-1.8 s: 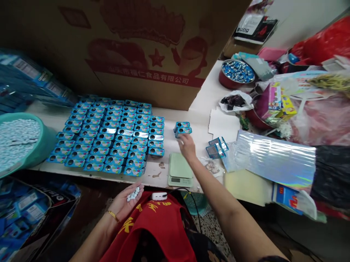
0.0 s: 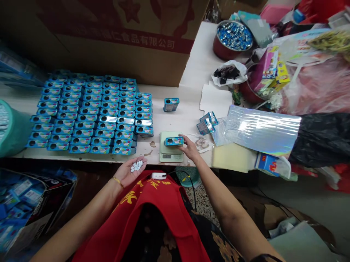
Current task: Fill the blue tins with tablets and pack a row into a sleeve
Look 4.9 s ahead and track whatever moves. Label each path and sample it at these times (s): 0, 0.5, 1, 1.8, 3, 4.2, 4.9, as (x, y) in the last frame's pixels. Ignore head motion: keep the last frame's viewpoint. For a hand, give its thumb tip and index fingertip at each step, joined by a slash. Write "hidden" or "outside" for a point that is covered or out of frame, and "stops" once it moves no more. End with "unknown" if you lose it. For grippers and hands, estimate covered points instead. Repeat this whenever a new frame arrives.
blue tin: (174, 141) (159, 142) (160, 141) (173, 144) stops
handful of white tablets: (137, 166) hidden hidden (141, 159) (142, 173) (146, 150) (136, 159)
left hand: (138, 159)/(143, 155) (155, 137)/(160, 137) (159, 137)/(162, 138) (143, 153)/(145, 152) (144, 167)/(147, 165) (148, 144)/(151, 143) (137, 153)/(140, 151)
right hand: (179, 146)/(179, 136) (158, 153)/(149, 149) (160, 153)/(151, 148) (181, 149)/(184, 138) (153, 171)/(151, 168) (175, 147)/(175, 139) (194, 143)/(198, 133)

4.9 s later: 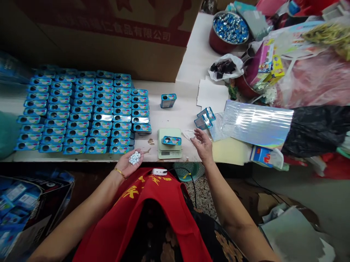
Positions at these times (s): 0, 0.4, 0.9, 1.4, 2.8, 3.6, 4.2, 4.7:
blue tin: (171, 140) (171, 140) (166, 142) (162, 146) (171, 140) (171, 140) (137, 137) (139, 136)
handful of white tablets: (135, 157) (132, 160) (141, 156) (148, 149) (130, 163) (127, 164) (124, 161) (128, 155)
left hand: (135, 151)/(138, 149) (133, 154)/(136, 152) (143, 149)/(146, 148) (150, 142)/(153, 142) (131, 155)/(134, 154) (129, 157)/(131, 155) (125, 154)/(128, 151) (129, 148)/(131, 146)
right hand: (192, 139)/(197, 129) (180, 144)/(184, 130) (169, 148)/(167, 138) (165, 153)/(160, 143) (191, 140)/(192, 131) (174, 146)/(177, 132) (140, 143)/(137, 136) (132, 153)/(132, 152)

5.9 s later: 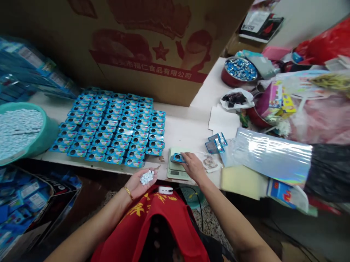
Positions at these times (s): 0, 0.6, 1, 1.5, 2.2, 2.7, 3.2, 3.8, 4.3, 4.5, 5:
blue tin: (178, 158) (184, 159) (184, 159) (182, 160) (181, 166) (183, 161) stops
handful of white tablets: (147, 177) (152, 191) (152, 192) (158, 171) (166, 165) (161, 169) (159, 173) (157, 179) (167, 166) (158, 170) (152, 187)
left hand: (150, 171)/(153, 169) (158, 183)/(159, 182) (158, 184)/(161, 184) (160, 163)/(163, 164) (168, 158)/(169, 159) (162, 161)/(165, 163) unknown
right hand: (183, 163)/(181, 154) (158, 193)/(155, 188) (160, 197)/(157, 195) (186, 166)/(186, 158) (185, 173)/(182, 163) (186, 166)/(188, 159) (157, 186)/(154, 181) (163, 177)/(161, 175) (181, 161)/(177, 157) (186, 166)/(181, 162) (159, 187)/(156, 184)

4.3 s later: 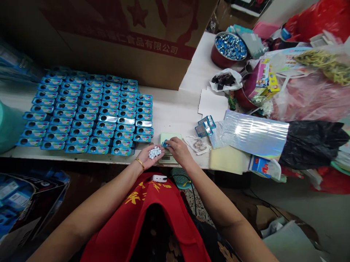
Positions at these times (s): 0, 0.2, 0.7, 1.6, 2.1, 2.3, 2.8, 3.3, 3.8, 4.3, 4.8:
blue tin: (170, 145) (170, 145) (170, 145) (170, 145) (170, 145) (168, 145) (141, 149) (141, 145) stops
handful of white tablets: (155, 152) (146, 156) (141, 173) (137, 174) (136, 172) (133, 172) (59, 174) hidden hidden hidden hidden
pale green digital scale: (171, 147) (171, 147) (171, 147) (171, 147) (171, 147) (171, 147) (171, 147) (171, 147) (168, 149) (168, 150) (238, 153)
left hand: (155, 146)/(159, 145) (148, 151)/(151, 149) (145, 166)/(148, 165) (140, 168)/(143, 167) (140, 166)/(142, 165) (137, 166)/(139, 165) (56, 165)/(57, 164) outside (148, 166)/(150, 163) (159, 154)/(162, 153) (177, 165)/(174, 162)
right hand: (169, 145)/(165, 142) (174, 150)/(169, 146) (147, 173)/(145, 170) (165, 161)/(164, 157) (165, 154)/(163, 151) (169, 150)/(169, 140) (140, 155)/(135, 147) (178, 165)/(179, 159) (178, 152)/(179, 151) (179, 159)/(181, 150) (245, 168)/(245, 162)

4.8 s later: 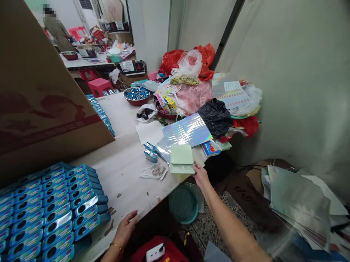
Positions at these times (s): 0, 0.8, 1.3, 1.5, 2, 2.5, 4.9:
pale green digital scale: (182, 159) (206, 222) hidden hidden hidden hidden (207, 133)
left hand: (140, 216)/(139, 213) (158, 195)/(156, 195) (157, 201)/(158, 201) (157, 200)/(158, 202) (150, 208)/(148, 219) (139, 228)/(136, 203) (149, 177)/(148, 176)
right hand: (193, 166)/(193, 161) (214, 238)/(215, 235) unknown

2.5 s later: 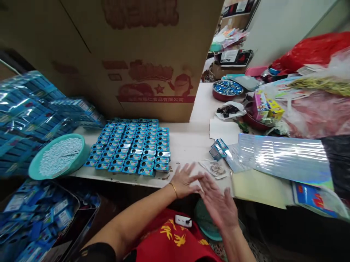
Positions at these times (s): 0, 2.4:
left hand: (199, 193)/(201, 175) (204, 165)/(202, 163)
right hand: (221, 188)/(204, 185) (337, 195)/(335, 193)

